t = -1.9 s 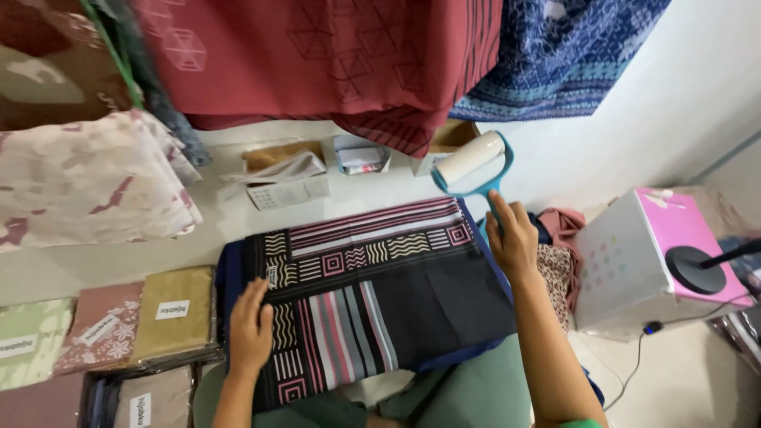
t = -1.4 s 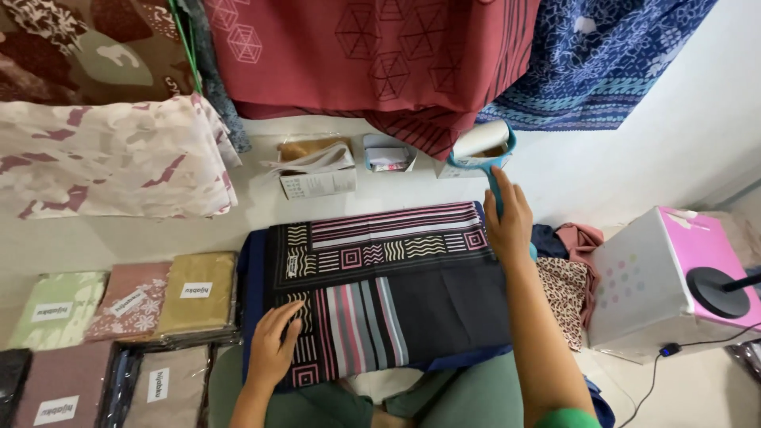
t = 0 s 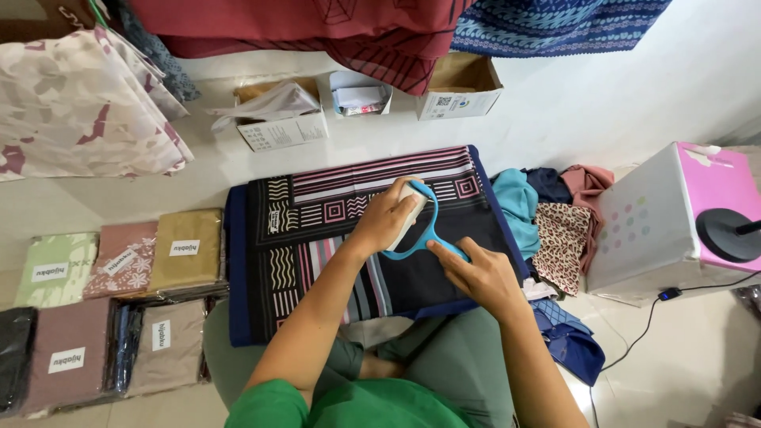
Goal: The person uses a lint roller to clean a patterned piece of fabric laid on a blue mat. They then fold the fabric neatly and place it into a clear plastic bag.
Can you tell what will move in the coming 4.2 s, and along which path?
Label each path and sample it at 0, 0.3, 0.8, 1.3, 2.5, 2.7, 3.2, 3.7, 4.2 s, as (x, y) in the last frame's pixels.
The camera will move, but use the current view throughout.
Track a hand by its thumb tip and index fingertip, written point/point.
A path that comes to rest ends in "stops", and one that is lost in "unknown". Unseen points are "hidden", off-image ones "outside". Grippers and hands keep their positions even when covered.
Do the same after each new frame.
blue lint roller: (419, 234) (417, 234) (417, 235) (417, 234) (417, 236) (416, 235) (418, 223) (453, 175) (466, 106)
black patterned fabric with pink stripes: (375, 244) (375, 244) (375, 244) (375, 244) (375, 244) (375, 244) (375, 244) (375, 244) (356, 233)
left hand: (416, 199)/(420, 186) (414, 200)/(418, 187) (416, 202)/(419, 190) (422, 203)/(419, 192) (418, 209)/(420, 196) (419, 207)/(418, 195) (400, 189)/(385, 159) (290, 223)/(293, 208) (269, 269)/(268, 257)
right hand: (449, 259)/(432, 244) (446, 259)/(429, 245) (446, 262)/(429, 248) (445, 261)/(427, 249) (441, 264)/(426, 251) (440, 263)/(425, 250) (443, 250)/(429, 234) (472, 202)/(473, 180) (473, 142)/(478, 118)

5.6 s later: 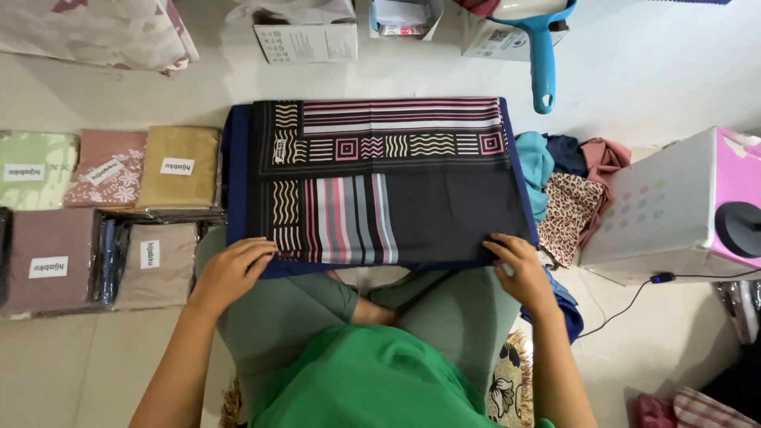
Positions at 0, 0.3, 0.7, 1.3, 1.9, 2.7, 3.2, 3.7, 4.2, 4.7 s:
black patterned fabric with pink stripes: (384, 182) (384, 177) (385, 171) (382, 160) (381, 137) (384, 140) (379, 137) (388, 120) (378, 186) (380, 187)
left hand: (265, 257)/(274, 253) (264, 224)/(263, 226) (265, 209)/(258, 218) (250, 183)/(243, 185) (270, 110)/(257, 118) (271, 108)/(251, 113) (248, 105)/(240, 104) (225, 118)/(217, 119) (256, 230)/(247, 225) (301, 182)/(287, 160)
right hand: (494, 262)/(483, 243) (500, 261)/(500, 235) (491, 261)/(504, 231) (548, 183)/(546, 193) (498, 107)/(502, 110) (499, 106)/(507, 101) (523, 107)/(524, 107) (573, 119)/(571, 120) (515, 218)/(515, 214) (468, 171)/(482, 151)

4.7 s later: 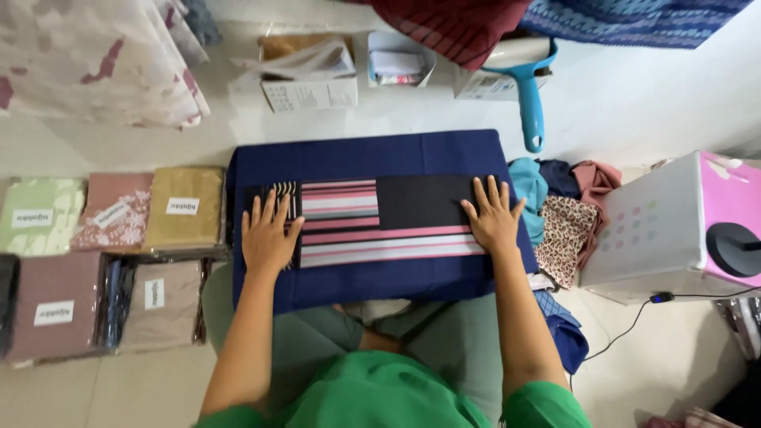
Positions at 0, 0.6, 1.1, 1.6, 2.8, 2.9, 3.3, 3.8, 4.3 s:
blue lint roller: (524, 76) (525, 65) (379, 228) (391, 245) (413, 184) (413, 182) (462, 252) (460, 195) (492, 216)
right hand: (462, 201)/(475, 181) (524, 89)/(536, 56) (387, 249)/(389, 227) (403, 275)/(401, 251) (419, 206)/(422, 185) (419, 204)/(422, 183) (469, 283)/(471, 257) (462, 221)/(467, 197) (493, 241)/(499, 220)

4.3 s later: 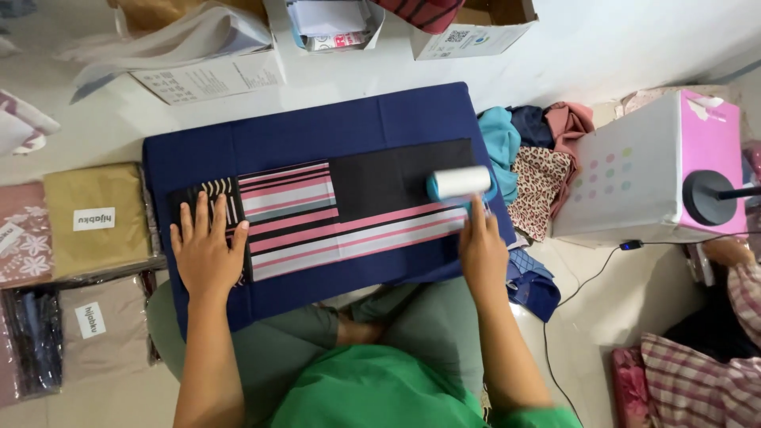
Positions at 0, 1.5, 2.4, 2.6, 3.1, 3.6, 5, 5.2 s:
blue lint roller: (466, 194) (235, 258) (318, 202) (257, 200) (469, 158) (527, 108) (501, 21) (501, 21)
black patterned fabric with pink stripes: (338, 214) (338, 208) (342, 210) (352, 204) (339, 206) (339, 207) (358, 207) (411, 198)
left hand: (245, 223)/(221, 197) (201, 241)/(191, 219) (221, 208)/(202, 181) (228, 200)/(212, 176) (230, 204)/(213, 177) (207, 233)/(168, 217) (258, 224)/(243, 159) (373, 192)/(376, 138)
right hand: (468, 220)/(474, 196) (265, 258)/(248, 253) (345, 202)/(324, 193) (279, 199)/(261, 189) (495, 166)/(482, 152) (565, 135)/(557, 101) (345, 255)/(320, 167) (352, 224)/(348, 161)

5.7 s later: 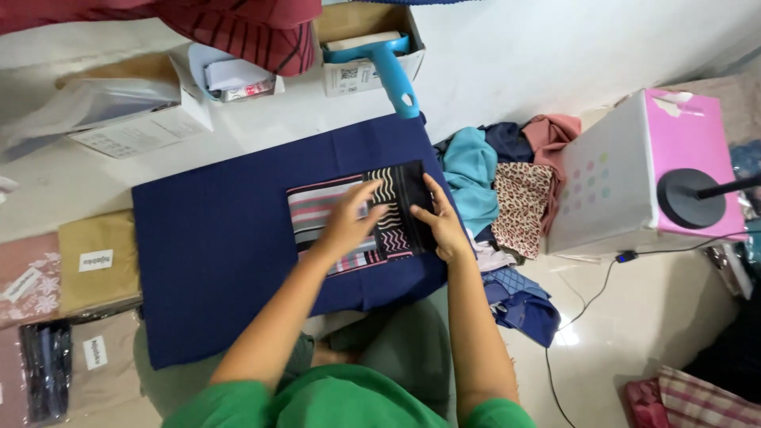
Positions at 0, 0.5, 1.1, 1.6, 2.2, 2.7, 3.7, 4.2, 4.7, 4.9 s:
black patterned fabric with pink stripes: (366, 220) (370, 218) (360, 224) (262, 235) (298, 253) (298, 248) (296, 243) (296, 212) (298, 214) (293, 206)
left hand: (384, 207)/(382, 180) (299, 216)/(312, 210) (298, 211)/(302, 209) (204, 173)/(193, 159) (299, 329)/(293, 320) (281, 322)/(287, 288) (277, 293)/(283, 278) (242, 209)/(247, 217) (264, 207)/(244, 206) (253, 200)/(235, 194)
right hand: (415, 207)/(429, 175) (301, 278)/(312, 256) (348, 258)/(347, 252) (347, 136)/(338, 131) (367, 293)/(362, 295) (350, 276)/(341, 246) (369, 293)/(353, 286) (331, 168)/(337, 169) (317, 180)/(333, 175) (327, 173)/(332, 166)

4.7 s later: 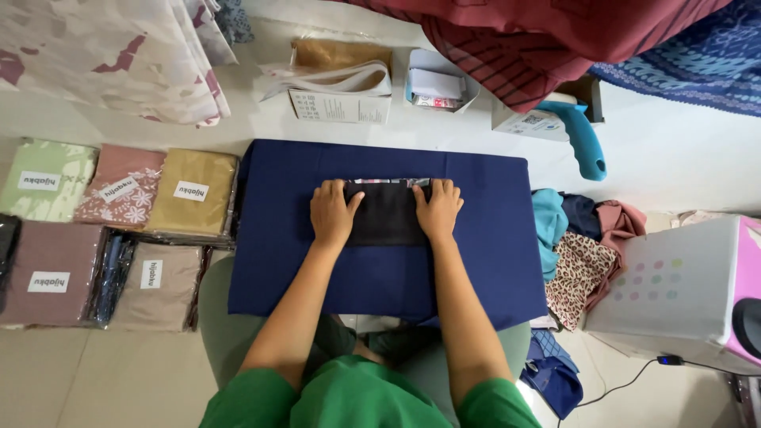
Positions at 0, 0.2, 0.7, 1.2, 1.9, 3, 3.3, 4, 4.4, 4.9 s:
black patterned fabric with pink stripes: (386, 213) (397, 205) (407, 232) (403, 226) (410, 252) (439, 246) (446, 241) (437, 249) (432, 245) (424, 258)
clear plastic bag: hidden hidden hidden hidden hidden (388, 198) (332, 205) (336, 218) stops
left hand: (361, 196)/(343, 188) (368, 188)/(352, 177) (372, 239)/(371, 232) (376, 213)/(367, 205) (395, 207)/(386, 198) (380, 252)/(363, 259) (327, 245)/(330, 241) (382, 219)/(380, 216) (373, 221)/(374, 221) (373, 216)/(375, 213)
right hand: (414, 188)/(429, 189) (435, 186)/(442, 181) (444, 249)/(446, 243) (442, 215)/(443, 200) (405, 244)/(400, 209) (446, 239)/(450, 217) (459, 235)/(466, 213) (442, 244)/(445, 223) (433, 237)/(430, 216) (425, 251)/(418, 229)

